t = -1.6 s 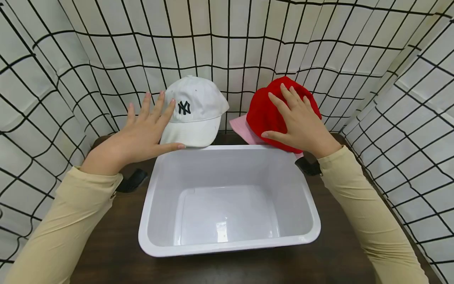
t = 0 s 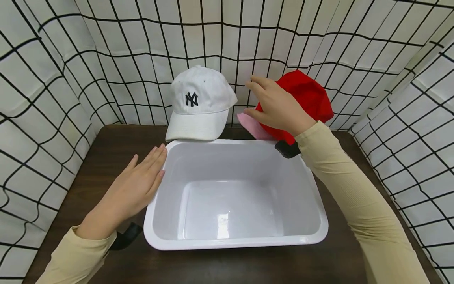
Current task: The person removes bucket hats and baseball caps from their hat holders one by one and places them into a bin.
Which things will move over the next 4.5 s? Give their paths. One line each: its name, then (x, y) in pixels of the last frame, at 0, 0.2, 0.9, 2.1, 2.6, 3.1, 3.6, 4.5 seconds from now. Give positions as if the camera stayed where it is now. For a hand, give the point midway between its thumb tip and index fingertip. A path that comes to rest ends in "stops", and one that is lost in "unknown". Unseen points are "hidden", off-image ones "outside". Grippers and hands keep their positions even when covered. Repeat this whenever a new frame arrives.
right hand: (237, 97) (225, 92) (209, 82) (205, 83) (204, 79) (206, 78) (205, 72) (197, 78)

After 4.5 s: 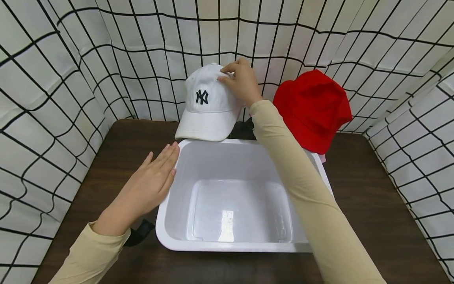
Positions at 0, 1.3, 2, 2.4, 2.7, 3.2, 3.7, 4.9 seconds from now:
white NY baseball cap: (210, 102) (217, 84) (236, 72) (245, 67) (253, 63) (255, 93) (261, 173) (255, 207)
right hand: (212, 76) (231, 53) (253, 42) (262, 32) (271, 24) (281, 51) (279, 127) (268, 191)

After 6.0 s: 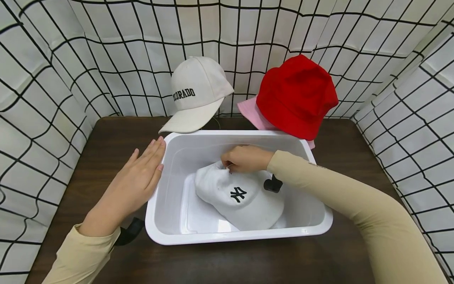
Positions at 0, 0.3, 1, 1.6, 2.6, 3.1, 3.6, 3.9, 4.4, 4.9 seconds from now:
right hand: (219, 169) (221, 171) (221, 169) (220, 166) (225, 136) (225, 122) (226, 108) (224, 102) (221, 91) (219, 84)

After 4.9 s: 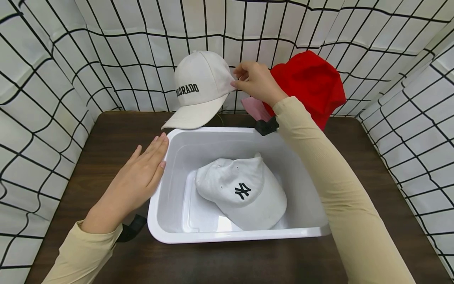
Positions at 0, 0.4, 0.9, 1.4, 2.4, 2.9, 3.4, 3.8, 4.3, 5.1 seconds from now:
right hand: (224, 80) (214, 76) (207, 75) (204, 78) (207, 80) (209, 77) (206, 68) (205, 60) (206, 58) (199, 62)

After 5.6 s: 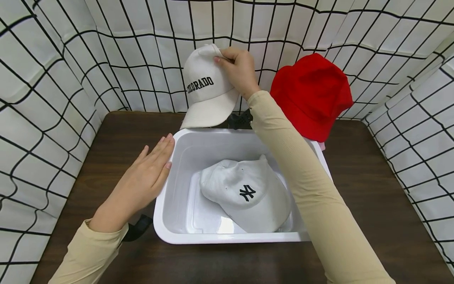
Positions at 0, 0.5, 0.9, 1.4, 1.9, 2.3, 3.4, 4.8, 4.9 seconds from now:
cream Colorado baseball cap: (209, 87) (208, 80) (206, 76) (202, 76) (203, 83) (200, 81) (202, 81) (200, 95) (199, 95)
right hand: (206, 57) (208, 49) (204, 43) (195, 41) (192, 49) (187, 49) (189, 50) (203, 64) (204, 63)

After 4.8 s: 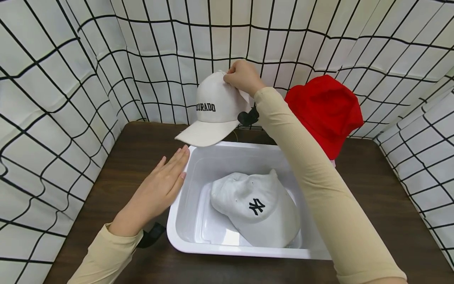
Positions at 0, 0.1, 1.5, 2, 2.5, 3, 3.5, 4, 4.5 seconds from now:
cream Colorado baseball cap: (216, 109) (215, 109) (222, 104) (220, 110) (221, 111) (221, 104) (217, 105) (216, 108) (216, 85)
right hand: (220, 81) (221, 80) (222, 58) (217, 64) (213, 64) (226, 56) (227, 63) (214, 81) (226, 66)

